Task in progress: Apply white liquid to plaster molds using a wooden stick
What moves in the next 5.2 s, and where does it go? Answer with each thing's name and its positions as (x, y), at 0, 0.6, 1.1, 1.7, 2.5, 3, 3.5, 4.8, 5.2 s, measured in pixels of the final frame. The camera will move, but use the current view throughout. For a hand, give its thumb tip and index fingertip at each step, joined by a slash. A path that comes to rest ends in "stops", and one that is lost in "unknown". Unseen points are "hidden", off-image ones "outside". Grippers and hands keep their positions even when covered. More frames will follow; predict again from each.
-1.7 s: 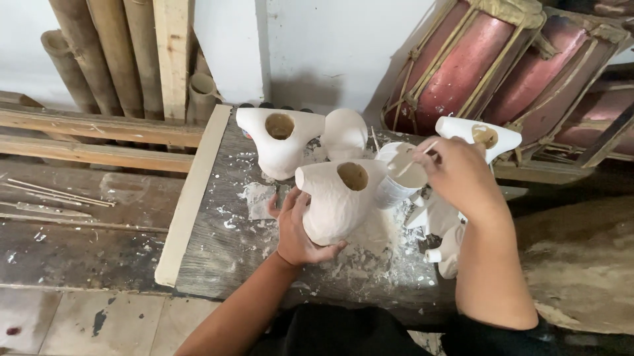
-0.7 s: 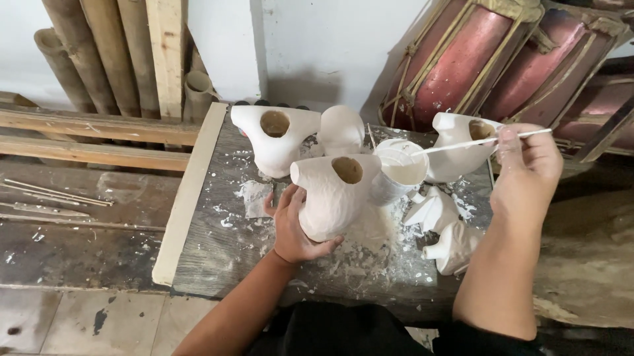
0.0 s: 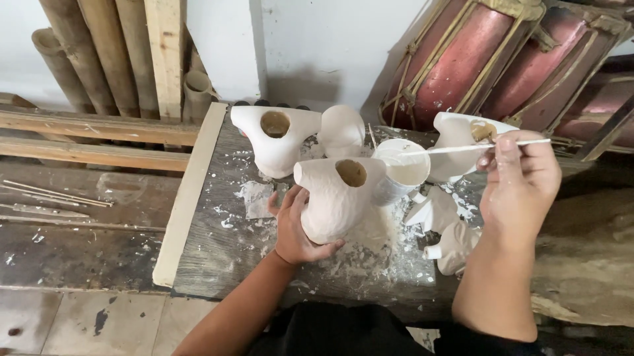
thin white-coated wooden stick: (474, 147) (416, 209) (412, 220) (380, 253) (388, 250) (398, 234) (400, 242) (393, 236) (377, 254)
right hand: (507, 139)/(505, 142) (439, 215)/(437, 214) (430, 234)/(430, 227) (391, 268)/(398, 265) (397, 256)/(403, 260) (413, 250)/(418, 247) (413, 253)/(417, 251) (406, 247)/(411, 249) (389, 258)/(392, 267)

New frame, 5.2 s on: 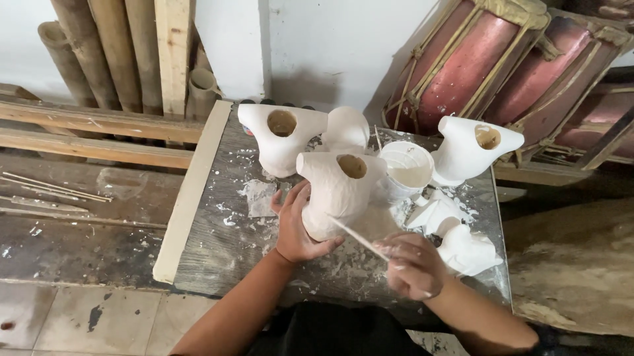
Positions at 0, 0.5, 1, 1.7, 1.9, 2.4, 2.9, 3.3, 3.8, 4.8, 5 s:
thin white-coated wooden stick: (378, 254) (387, 253) (368, 260) (395, 248) (374, 262) (381, 260) (390, 211) (378, 199) (387, 207) (383, 252) (404, 229)
left hand: (341, 239)/(316, 187) (341, 238)/(313, 186) (337, 237)/(313, 184) (340, 238)/(313, 186) (339, 239)/(310, 186) (340, 238)/(312, 185) (341, 246)/(315, 193) (338, 249)/(314, 200) (338, 249)/(311, 201) (335, 242)/(307, 192) (335, 241)/(306, 191)
right hand: (390, 258)/(393, 267) (399, 264)/(408, 266) (375, 271)/(379, 271) (403, 262)/(413, 261) (385, 274)/(390, 276) (394, 263)/(396, 272) (414, 213)/(410, 212) (403, 196)/(402, 202) (414, 201)/(412, 211) (402, 262)/(394, 258) (427, 243)/(417, 239)

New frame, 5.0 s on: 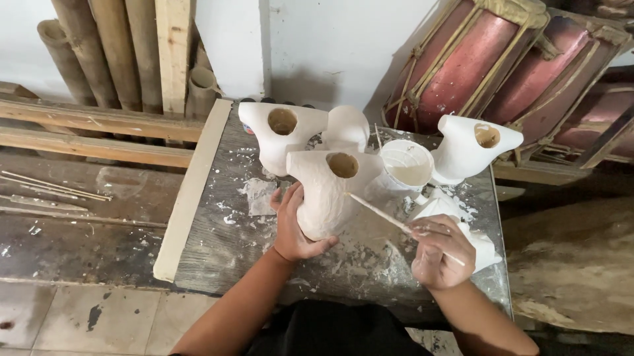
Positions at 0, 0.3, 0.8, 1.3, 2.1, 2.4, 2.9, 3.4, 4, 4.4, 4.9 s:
white plaster torso mold: (330, 192) (332, 190) (334, 192) (334, 190) (331, 189) (329, 188) (328, 189) (337, 191) (341, 192) (339, 190) (343, 194)
thin white-coated wooden stick: (405, 228) (404, 238) (403, 231) (384, 240) (385, 248) (372, 256) (413, 233) (416, 171) (453, 157) (466, 161) (445, 200)
right hand: (428, 243)/(418, 238) (422, 248)/(415, 246) (418, 248)/(414, 240) (399, 251)/(392, 250) (401, 261)/(394, 256) (389, 267)/(381, 265) (447, 244)/(438, 237) (408, 169)/(413, 170) (487, 138)/(478, 147) (507, 156)/(503, 157) (487, 202)/(498, 191)

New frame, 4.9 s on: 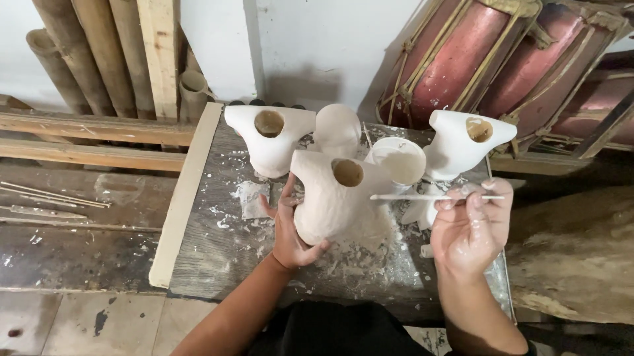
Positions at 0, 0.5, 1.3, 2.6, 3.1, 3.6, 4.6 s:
white plaster torso mold: (334, 195) (321, 191) (322, 188) (320, 191) (317, 188) (321, 190) (323, 190)
thin white-coated wooden stick: (437, 197) (405, 212) (382, 210) (441, 215) (405, 230) (408, 226) (394, 236)
left hand: (334, 251)/(303, 205) (323, 246)/(296, 201) (319, 246)/(293, 200) (316, 240)/(298, 200) (312, 239)/(296, 193) (315, 240)/(298, 191) (315, 239)/(300, 199)
right hand: (479, 198)/(490, 186) (437, 223)/(451, 222) (409, 203)/(414, 204) (479, 222)/(489, 224) (425, 241)/(448, 257) (437, 244)/(455, 257) (418, 250)/(437, 266)

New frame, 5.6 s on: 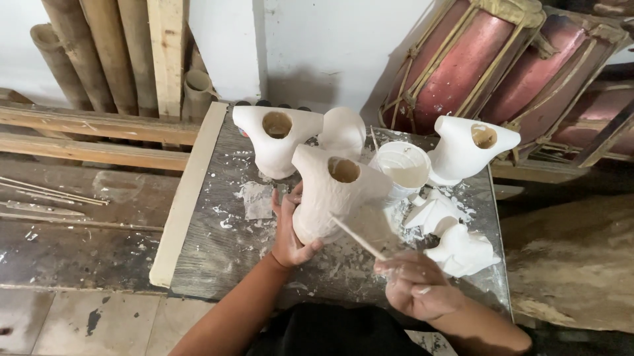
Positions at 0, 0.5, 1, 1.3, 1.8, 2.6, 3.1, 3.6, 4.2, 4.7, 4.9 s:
thin white-coated wooden stick: (377, 255) (400, 241) (395, 248) (407, 235) (379, 263) (385, 208) (399, 201) (404, 196) (407, 210) (388, 247) (392, 242)
right hand: (393, 271)/(418, 287) (410, 254)/(443, 278) (412, 264)/(433, 285) (422, 256)/(446, 264) (392, 289)/(413, 302) (427, 210)/(411, 206) (414, 199)/(410, 185) (427, 208)/(426, 203) (418, 221)/(413, 210) (395, 249)/(391, 260) (397, 242)/(394, 250)

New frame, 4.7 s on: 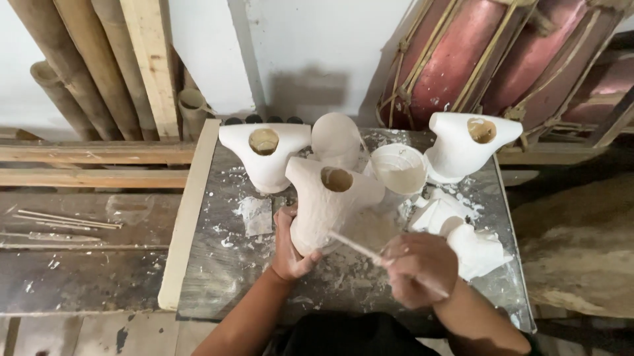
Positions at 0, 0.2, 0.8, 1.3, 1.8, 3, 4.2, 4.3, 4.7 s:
thin white-coated wooden stick: (386, 262) (391, 256) (367, 276) (377, 264) (367, 272) (366, 279) (378, 273) (386, 254) (389, 245)
left hand: (318, 252)/(299, 216) (318, 250)/(300, 214) (320, 248)/(300, 212) (320, 249)/(304, 213) (322, 250)/(306, 211) (309, 247)/(302, 214) (300, 245)/(301, 212) (300, 246)/(299, 215) (301, 252)/(304, 214)
right hand: (394, 264)/(391, 275) (396, 256)/(394, 264) (367, 286)/(367, 281) (383, 271)/(379, 274) (370, 278)/(370, 289) (369, 292)/(364, 284) (381, 284)/(379, 286) (392, 265)/(388, 260) (396, 257)/(387, 250)

